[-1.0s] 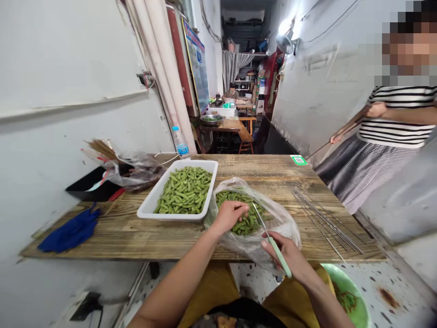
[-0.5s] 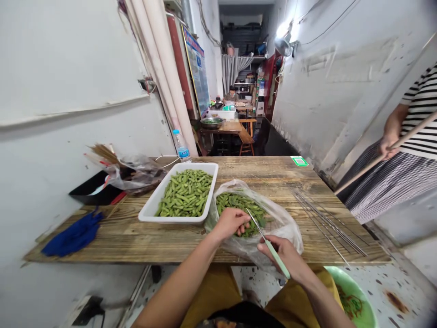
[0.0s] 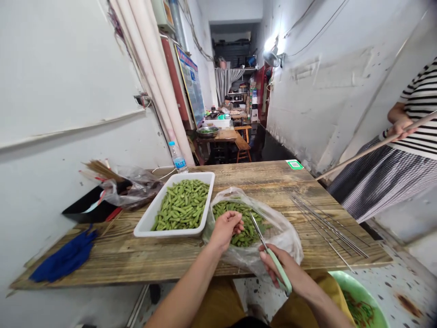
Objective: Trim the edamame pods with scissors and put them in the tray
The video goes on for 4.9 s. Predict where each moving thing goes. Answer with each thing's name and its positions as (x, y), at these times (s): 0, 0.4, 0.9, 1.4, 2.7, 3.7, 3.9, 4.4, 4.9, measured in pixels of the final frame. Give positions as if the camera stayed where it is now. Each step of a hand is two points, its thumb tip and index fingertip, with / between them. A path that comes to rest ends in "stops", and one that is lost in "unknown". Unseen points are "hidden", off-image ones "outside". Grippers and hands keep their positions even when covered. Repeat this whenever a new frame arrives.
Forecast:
scissors with mint green handles: (269, 252) (264, 250) (271, 251) (282, 256) (266, 252) (272, 253) (274, 255) (272, 262) (284, 255)
green edamame pod: (238, 225) (244, 226) (242, 222) hidden (239, 217) (245, 225) (248, 227) (249, 239) hidden
left hand: (244, 214)/(240, 217) (249, 218)/(244, 223) (246, 214)/(240, 218) (250, 213)/(250, 216) (243, 209)/(239, 219) (248, 221)/(245, 225) (251, 225)/(251, 230) (253, 239)/(250, 248) (204, 203)/(206, 195)
right hand: (259, 253)/(259, 257) (256, 250)/(258, 259) (263, 249)/(265, 258) (276, 253)/(273, 260) (259, 251)/(255, 254) (263, 252)/(261, 256) (264, 259)/(261, 255) (264, 268)/(262, 270) (277, 256)/(271, 255)

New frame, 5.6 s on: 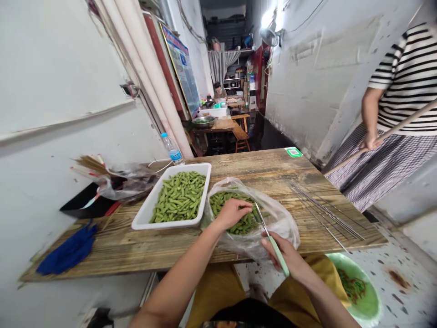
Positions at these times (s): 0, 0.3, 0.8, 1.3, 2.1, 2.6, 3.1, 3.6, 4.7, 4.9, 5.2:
green edamame pod: (251, 208) (250, 214) (243, 218) (247, 216) hidden hidden hidden hidden hidden hidden hidden
green edamame pod: hidden hidden hidden hidden hidden (240, 204) (242, 208) (244, 213) (245, 214) (246, 216) (234, 204)
left hand: (252, 209)/(254, 208) (253, 215)/(254, 215) (248, 210)/(243, 212) (250, 209)/(242, 212) (244, 202)/(242, 198) (239, 203)/(242, 205) (244, 205)/(244, 208) (248, 209)/(245, 209) (247, 206)/(239, 211) (250, 210)/(242, 215) (233, 200)/(227, 203)
right hand: (261, 240)/(259, 237) (257, 243)/(256, 241) (260, 242)/(261, 252) (259, 239)/(263, 257) (268, 246)/(270, 257) (266, 242)/(267, 246) (257, 239)/(259, 241) (254, 238)/(253, 238) (258, 242)/(256, 247) (257, 241)/(256, 245) (262, 243)/(260, 245)

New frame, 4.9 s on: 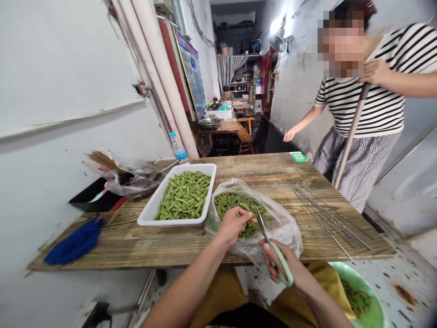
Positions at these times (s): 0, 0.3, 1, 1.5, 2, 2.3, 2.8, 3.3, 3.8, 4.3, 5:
scissors with mint green handles: (271, 244) (274, 246) (276, 244) (271, 246) (271, 247) (270, 244) (274, 246) (276, 251) (273, 253) (267, 244) (266, 247)
green edamame pod: (251, 218) (239, 206) hidden hidden hidden hidden hidden hidden hidden hidden hidden
green edamame pod: hidden hidden (249, 210) (250, 219) (248, 213) (249, 213) (190, 186) hidden hidden hidden hidden
green edamame pod: hidden hidden hidden hidden hidden hidden hidden hidden (230, 215) (243, 218) (246, 217)
left hand: (256, 212)/(247, 217) (238, 202)/(233, 204) (252, 215)/(251, 211) (254, 227)/(251, 223) (256, 209)/(244, 214) (258, 210)/(245, 216) (196, 185)/(196, 182) (229, 218)/(236, 220) (232, 218)/(232, 220) (248, 219)/(247, 221) (250, 211)/(249, 215)
right hand: (262, 244)/(260, 248) (267, 246)/(264, 248) (269, 244)/(267, 250) (261, 246)/(268, 255) (264, 244)/(263, 258) (260, 241)/(263, 253) (265, 246)/(263, 249) (269, 252)/(266, 252) (264, 255)/(263, 256) (259, 248)/(256, 247) (255, 248)/(255, 250)

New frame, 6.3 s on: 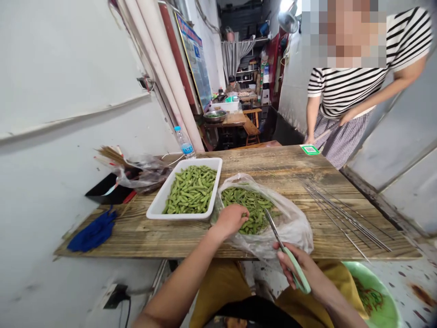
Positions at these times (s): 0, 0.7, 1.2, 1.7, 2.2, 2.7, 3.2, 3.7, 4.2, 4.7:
green edamame pod: (247, 217) (255, 216) (254, 216) (257, 216) (254, 216) (246, 215) hidden hidden hidden hidden
left hand: (247, 218)/(250, 219) (262, 220)/(260, 221) (261, 221)/(259, 221) (263, 222)/(261, 223) (261, 208)/(253, 211) (249, 204)/(242, 206) (245, 209)/(248, 208) (261, 216)/(263, 218) (253, 213)/(257, 214) (264, 211)/(265, 214)

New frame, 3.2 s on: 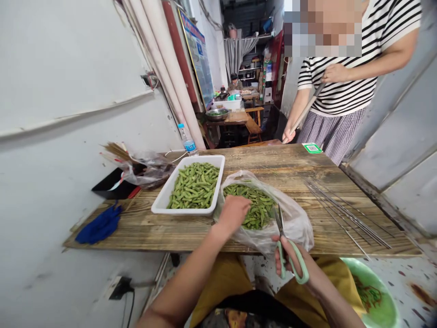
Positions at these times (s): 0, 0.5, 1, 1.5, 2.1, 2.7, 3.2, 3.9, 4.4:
scissors with mint green handles: (286, 243) (285, 246) (284, 246) (289, 244) (285, 243) (278, 240) (278, 238) (279, 240) (281, 241)
green edamame pod: hidden hidden hidden hidden (265, 213) (261, 216) (256, 212) (258, 215) (259, 217)
left hand: (248, 205)/(251, 205) (263, 212)/(265, 214) (255, 209)/(259, 211) (266, 208)/(267, 211) (269, 209)/(266, 208) (268, 213)/(263, 213) (260, 208)/(255, 209) (263, 213)/(263, 214) (265, 216)/(264, 220)
right hand: (280, 236)/(273, 242) (277, 242)/(274, 248) (276, 245)/(272, 247) (280, 245)/(277, 247) (275, 243)/(272, 243) (268, 237)/(267, 243) (270, 237)/(270, 246) (270, 241)/(266, 240) (272, 248)/(268, 234)

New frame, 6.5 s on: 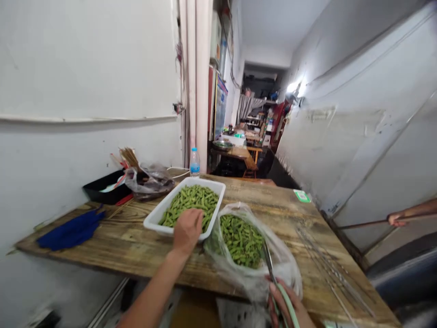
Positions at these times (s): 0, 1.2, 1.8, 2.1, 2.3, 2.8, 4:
scissors with mint green handles: (276, 283) (275, 290) (270, 277) (268, 278) (269, 280) (268, 279) (275, 294)
left hand: (204, 216)/(207, 214) (251, 247)/(252, 248) (252, 251)/(254, 252) (252, 254)/(252, 252) (254, 245)/(247, 245) (257, 246)/(247, 247) (257, 260)/(255, 262)
right hand: (269, 283)/(266, 271) (268, 286)/(262, 282) (263, 275)/(264, 290) (260, 277)/(261, 285) (263, 277)/(259, 289) (263, 276)/(262, 296) (270, 293)/(264, 299)

